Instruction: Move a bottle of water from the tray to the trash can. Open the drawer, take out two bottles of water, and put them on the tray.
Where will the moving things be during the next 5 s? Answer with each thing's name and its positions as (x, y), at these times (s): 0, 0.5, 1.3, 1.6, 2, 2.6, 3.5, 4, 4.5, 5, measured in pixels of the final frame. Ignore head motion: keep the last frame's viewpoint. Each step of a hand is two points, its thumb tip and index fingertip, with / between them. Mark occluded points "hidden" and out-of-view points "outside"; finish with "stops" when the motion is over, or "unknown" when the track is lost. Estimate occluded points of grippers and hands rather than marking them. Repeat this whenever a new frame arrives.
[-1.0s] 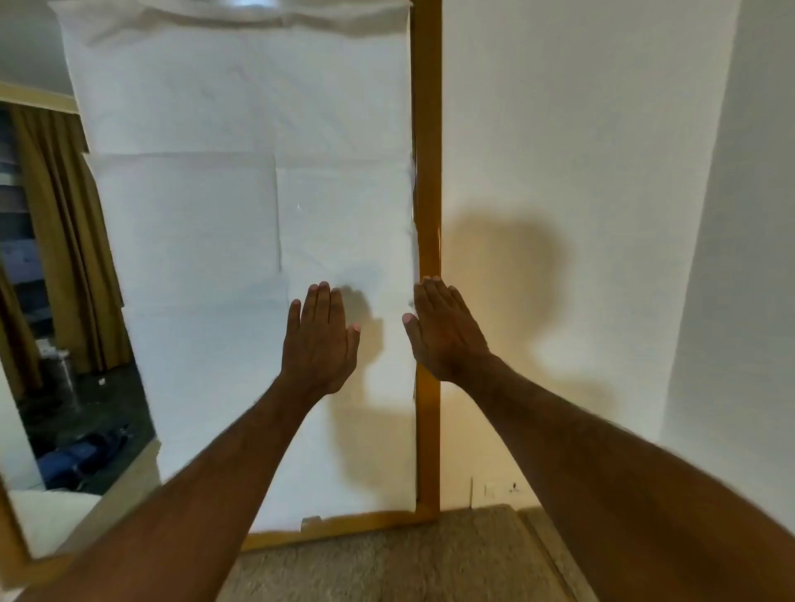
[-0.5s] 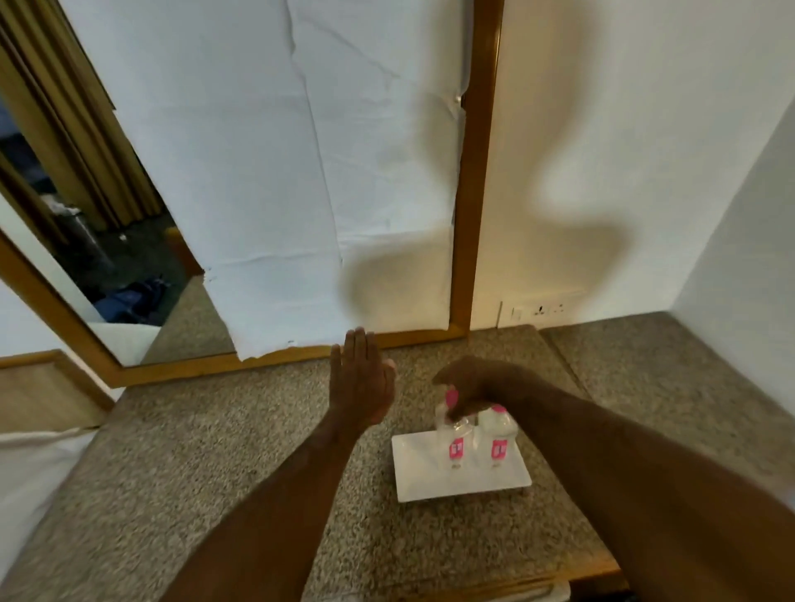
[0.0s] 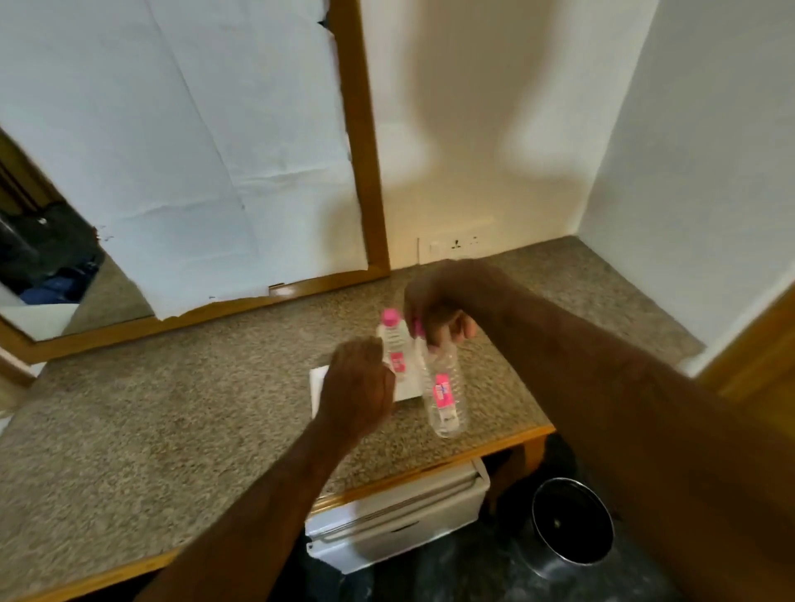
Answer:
clear water bottle with pink cap and label: (441, 382) (565, 487) (547, 526) (547, 526) (547, 526) (547, 526) (547, 526) hidden hidden hidden
white mini fridge door: (404, 524) (404, 524) (404, 524) (404, 524) (397, 521) (401, 527) outside (548, 586) (556, 596) (556, 596)
clear water bottle with pink cap and label: hidden hidden hidden hidden hidden hidden (481, 554) (500, 546) (494, 551) (488, 558)
left hand: (383, 368)/(377, 358) (533, 402)/(517, 380) (497, 452)/(493, 421) (410, 536)/(401, 523) (360, 545)/(346, 541) (352, 556)/(343, 541) outside/(448, 600) (487, 567)/(496, 547) (482, 549)/(491, 541) (479, 558)/(475, 551)
right hand: (437, 343)/(418, 331) (577, 468)/(575, 460) (534, 541)/(529, 532) (443, 523)/(446, 522) (398, 538)/(401, 514) (399, 537)/(401, 513) outside outside (491, 571)/(507, 552) outside/(510, 588)

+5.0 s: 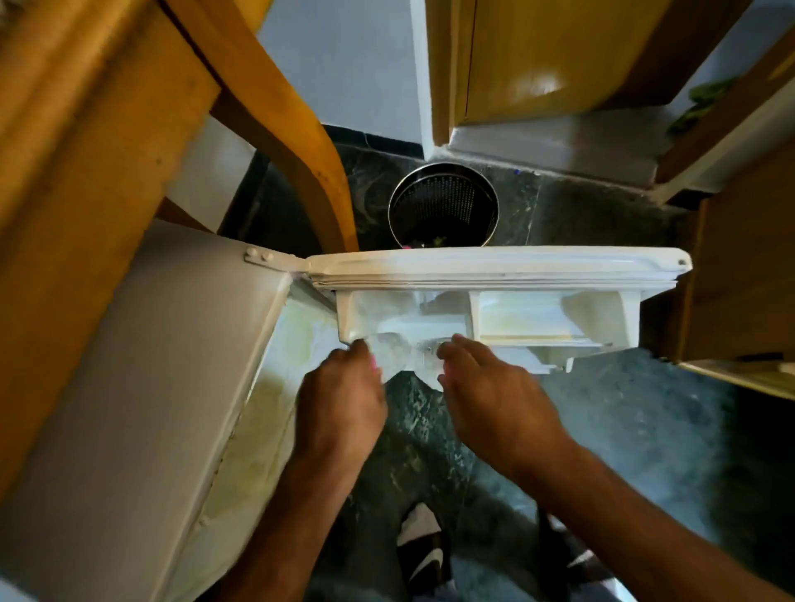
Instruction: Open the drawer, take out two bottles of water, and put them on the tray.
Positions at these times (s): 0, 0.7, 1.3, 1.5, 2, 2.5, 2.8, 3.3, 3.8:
white mini fridge door: (494, 295) (502, 316) (369, 469) (311, 468) (230, 540) outside stops
clear water bottle with pink cap and label: (386, 355) (368, 408) outside outside outside hidden hidden hidden hidden
clear water bottle with pink cap and label: (430, 362) (395, 413) (367, 453) (358, 466) (271, 515) hidden hidden hidden hidden
left hand: (380, 368)/(370, 365) (351, 404)/(323, 411) (193, 600)/outside outside outside unknown
right hand: (452, 390)/(445, 353) (497, 256)/(435, 266) (377, 431)/(360, 416) (309, 452)/(291, 433) (247, 490)/(230, 468) unknown

